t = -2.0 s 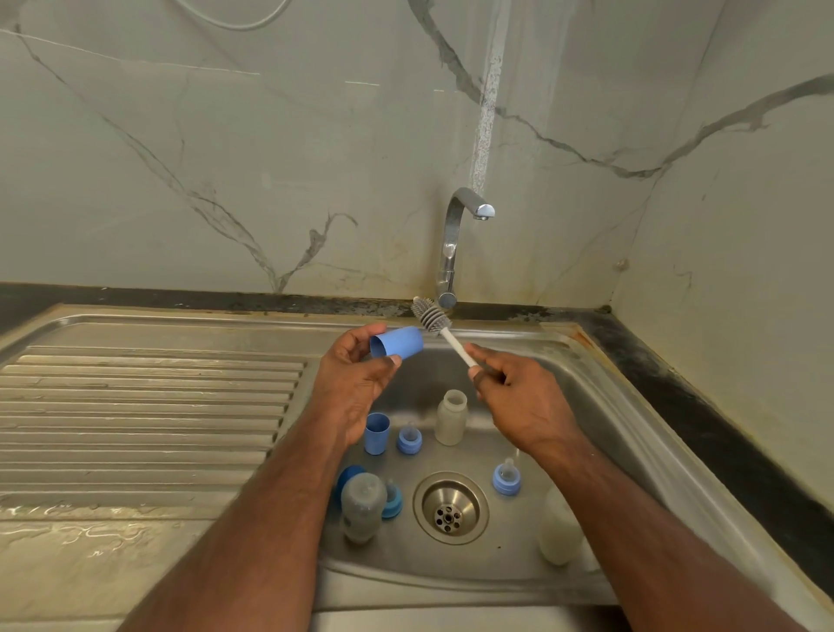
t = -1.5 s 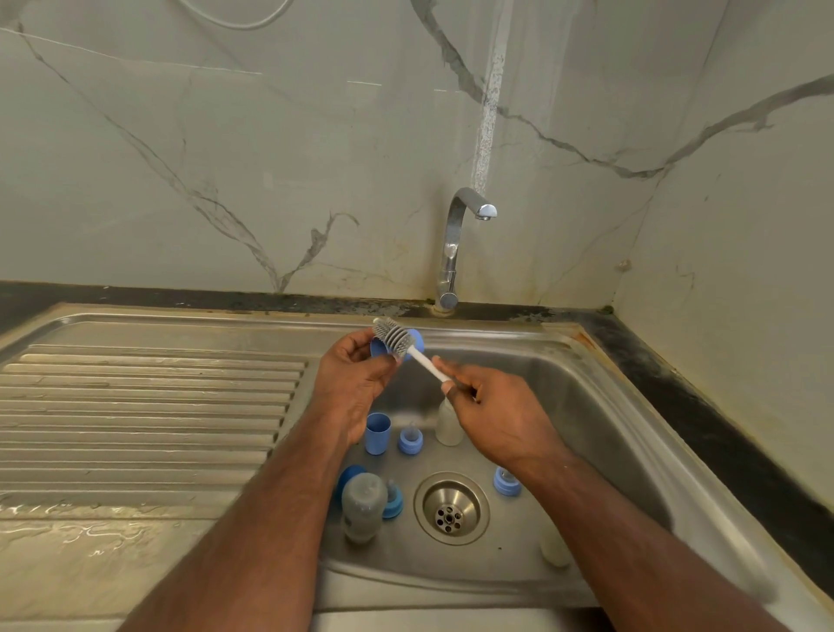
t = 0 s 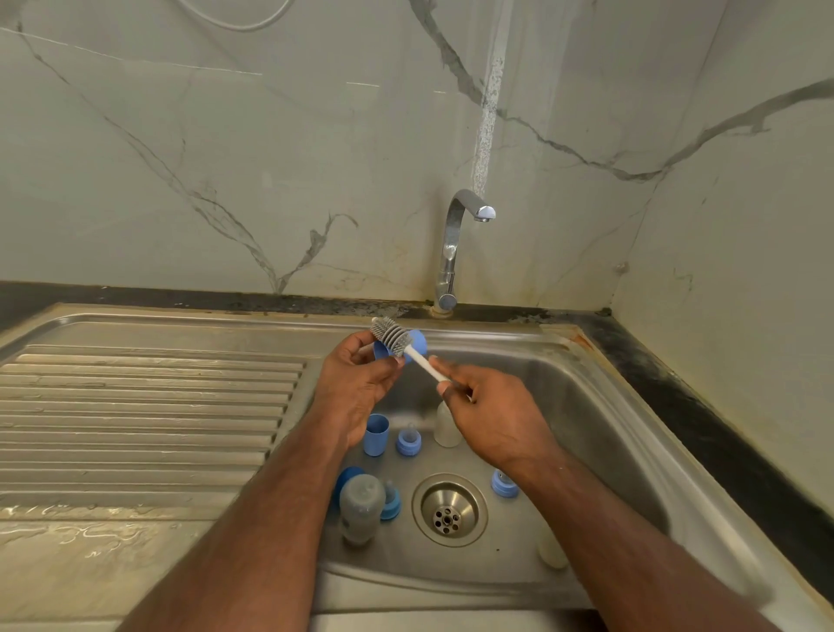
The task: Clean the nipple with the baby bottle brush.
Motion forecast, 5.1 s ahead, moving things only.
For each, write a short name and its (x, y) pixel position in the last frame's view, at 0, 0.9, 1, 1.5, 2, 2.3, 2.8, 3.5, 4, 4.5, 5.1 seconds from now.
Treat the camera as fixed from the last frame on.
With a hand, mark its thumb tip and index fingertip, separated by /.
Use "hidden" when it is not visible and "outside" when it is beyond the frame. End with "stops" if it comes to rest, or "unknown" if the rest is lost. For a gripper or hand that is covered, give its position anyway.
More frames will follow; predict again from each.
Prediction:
white-handled bottle brush: (418, 358) (428, 353) (456, 345) (439, 352) (441, 353) (459, 348) (428, 360) (447, 352) (440, 354) (444, 354) (447, 352)
blue bottle cap: (405, 344) (397, 352) (402, 349) (400, 349) (399, 353) (396, 344) (402, 368) (396, 359) (399, 361) stops
left hand: (403, 360)/(390, 335) (405, 370)/(389, 335) (403, 372)/(389, 336) (404, 373)/(390, 333) (400, 363)/(385, 339) (397, 360)/(380, 340) (415, 380)/(398, 348) (408, 374)/(393, 340) (410, 377)/(397, 342) stops
right hand: (442, 377)/(433, 347) (454, 371)/(443, 346) (476, 364)/(468, 340) (462, 371)/(455, 344) (462, 370)/(453, 344) (475, 368)/(469, 342) (454, 381)/(442, 353) (467, 369)/(458, 344) stops

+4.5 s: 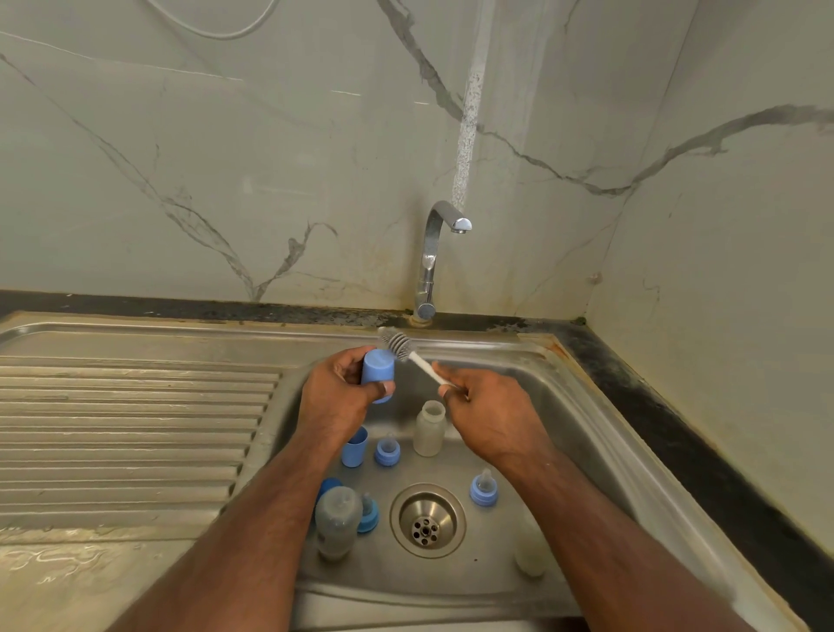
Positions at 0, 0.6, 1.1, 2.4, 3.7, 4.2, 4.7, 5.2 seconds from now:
white-handled bottle brush: (421, 364) (424, 361) (416, 362) (411, 364) (424, 355) (505, 341) (536, 370) (536, 371)
blue bottle cap: (378, 371) (383, 370) (377, 369) (372, 356) (373, 349) (424, 390) (499, 452) (543, 488)
left hand: (389, 387)/(374, 351) (394, 387)/(379, 351) (387, 376)/(370, 350) (385, 372)/(369, 341) (368, 355)/(358, 331) (422, 396)/(417, 368) (496, 462)/(503, 433) (534, 486)/(547, 464)
right hand: (442, 379)/(434, 353) (441, 378)/(434, 351) (439, 380)/(432, 351) (432, 386)/(425, 362) (440, 379)/(435, 352) (526, 359)/(512, 338) (562, 398)/(545, 385) (558, 393)/(544, 382)

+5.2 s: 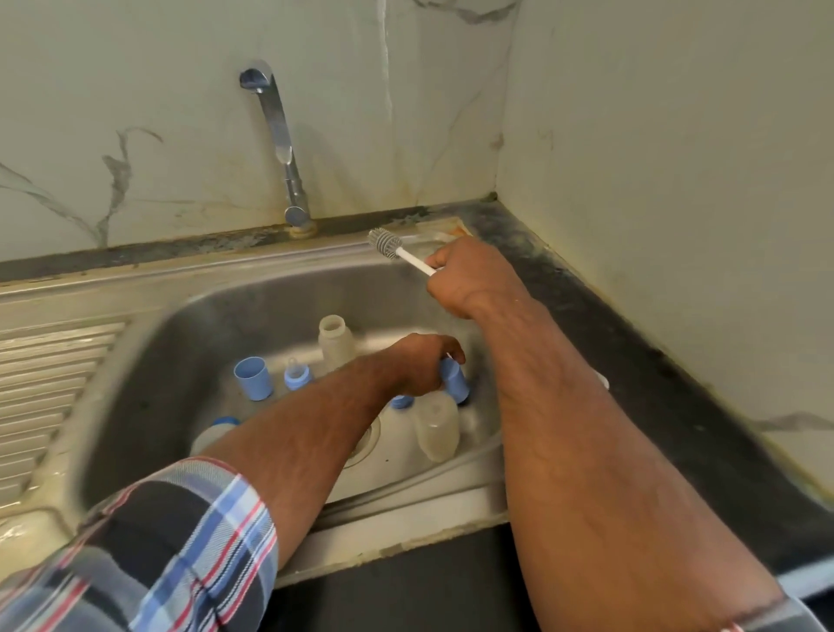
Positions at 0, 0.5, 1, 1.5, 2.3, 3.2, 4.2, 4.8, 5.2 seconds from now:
white-handled bottle brush: (410, 258) (408, 262) (410, 265) (402, 270) (309, 273) (262, 288) (278, 266) (279, 279) (251, 292)
clear nipple with blue collar: (401, 401) (401, 401) (401, 401) (401, 395) (296, 301) (239, 290) (254, 289) (245, 288) (246, 295)
left hand: (439, 380)/(456, 355) (433, 386)/(459, 357) (414, 382)/(437, 352) (390, 390)/(402, 370) (277, 297)/(281, 279) (259, 294)/(249, 275) (257, 295)/(249, 267) (250, 306)/(234, 266) (254, 296)/(237, 275)
right hand: (436, 278)/(425, 269) (438, 282)/(423, 275) (436, 286)/(427, 276) (434, 290)/(416, 284) (337, 303)/(320, 281) (287, 302)/(284, 279) (301, 288)/(301, 267) (304, 295)/(302, 274) (278, 302)/(272, 277)

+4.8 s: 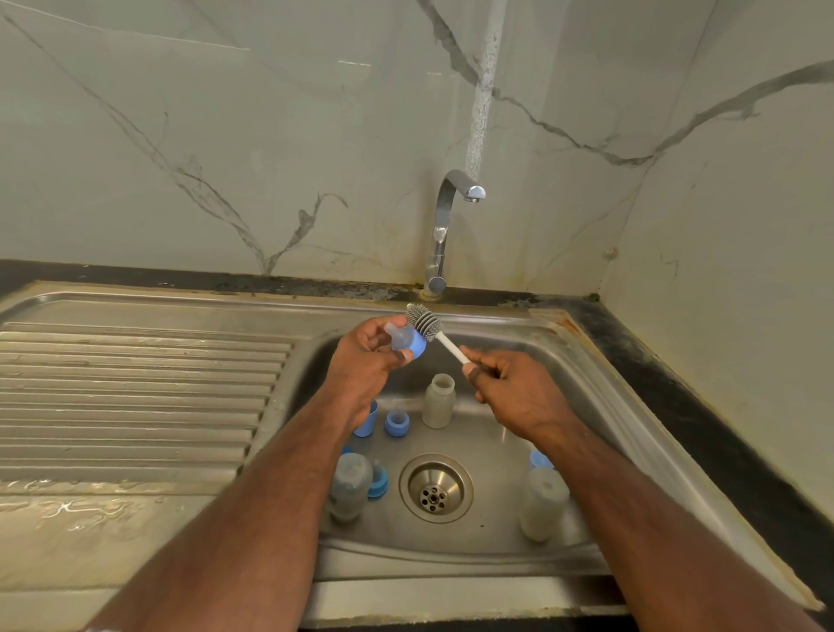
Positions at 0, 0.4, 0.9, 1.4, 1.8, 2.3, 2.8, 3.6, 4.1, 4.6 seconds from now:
white-handled bottle brush: (446, 341) (427, 348) (429, 347) (432, 339) (442, 334) (435, 335) (447, 331) (440, 336) (438, 344) (435, 344)
clear nipple with blue collar: (407, 340) (406, 347) (403, 346) (401, 340) (407, 340) (402, 329) (397, 330) (392, 330) (382, 328) (374, 322)
left hand: (408, 356)/(404, 321) (416, 350)/(402, 328) (410, 350)/(392, 317) (403, 342)/(396, 320) (408, 342)/(401, 320) (401, 334)/(393, 312) (403, 335)/(392, 319) (399, 333)/(384, 317) (374, 323)/(383, 323) (375, 318)/(375, 319)
right hand: (468, 360)/(461, 340) (452, 362)/(443, 339) (457, 359)/(450, 338) (458, 358)/(452, 336) (462, 351)/(457, 329) (458, 353)/(454, 330) (464, 350)/(458, 332) (463, 355)/(456, 334) stops

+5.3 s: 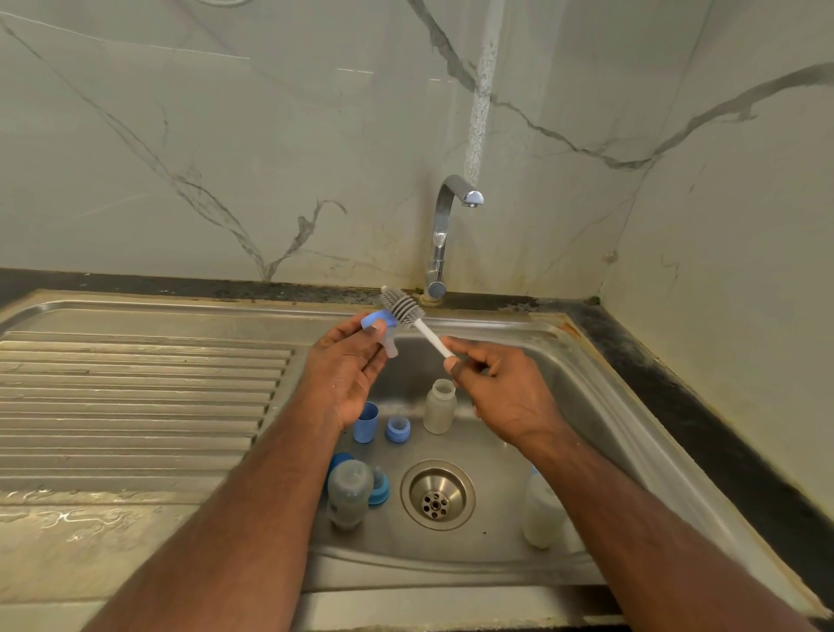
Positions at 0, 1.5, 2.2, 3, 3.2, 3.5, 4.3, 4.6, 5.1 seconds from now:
white-handled bottle brush: (427, 332) (436, 330) (440, 334) (434, 336) (442, 337) (438, 335) (459, 324) (448, 332) (430, 336)
clear nipple with blue collar: (382, 327) (381, 322) (385, 329) (399, 337) (399, 336) (394, 334) (385, 330) (385, 332) (394, 335)
left hand: (380, 326)/(375, 315) (391, 336)/(379, 315) (397, 349)/(381, 312) (404, 352)/(393, 321) (404, 353)/(394, 320) (399, 349)/(386, 318) (395, 350)/(381, 316) (394, 342)/(377, 317) (397, 352)/(388, 318)
right hand: (450, 357)/(444, 333) (458, 351)/(455, 325) (462, 355)/(460, 329) (457, 357)/(452, 332) (462, 354)/(458, 330) (459, 354)/(454, 330) (480, 346)/(478, 322) (468, 354)/(466, 330) (453, 358)/(449, 334)

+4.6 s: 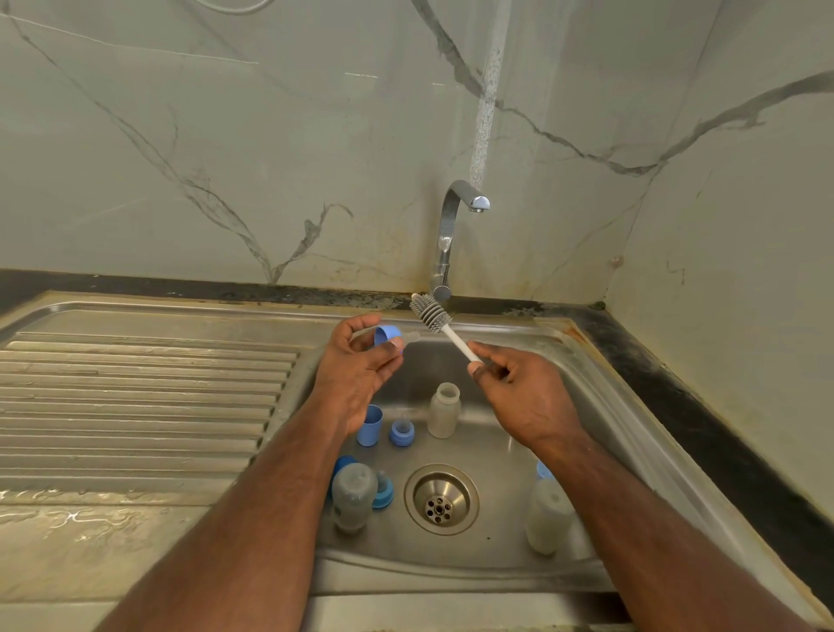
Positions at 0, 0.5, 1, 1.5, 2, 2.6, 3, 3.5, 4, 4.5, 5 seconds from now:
white-handled bottle brush: (453, 336) (435, 340) (442, 338) (462, 332) (443, 343) (445, 338) (440, 344) (452, 333) (436, 344) (444, 347) (445, 352)
clear nipple with blue collar: (391, 336) (400, 339) (392, 335) (390, 334) (393, 336) (407, 342) (399, 336) (394, 337) (393, 338) (396, 338) (400, 343)
left hand: (399, 346)/(383, 321) (403, 356)/(394, 322) (395, 355)/(386, 321) (399, 358)/(388, 318) (400, 349)/(388, 319) (411, 360)/(401, 324) (405, 356)/(394, 322) (400, 356)/(389, 322) (401, 352)/(387, 324) (404, 356)/(388, 325) (407, 362)/(393, 327)
right hand: (473, 359)/(472, 334) (458, 363)/(454, 338) (463, 362)/(460, 338) (481, 352)/(479, 330) (465, 362)/(462, 337) (466, 360)/(461, 337) (464, 362)/(461, 340) (472, 356)/(469, 331) (458, 365)/(454, 340) (463, 365)/(459, 342) (466, 368)/(461, 345)

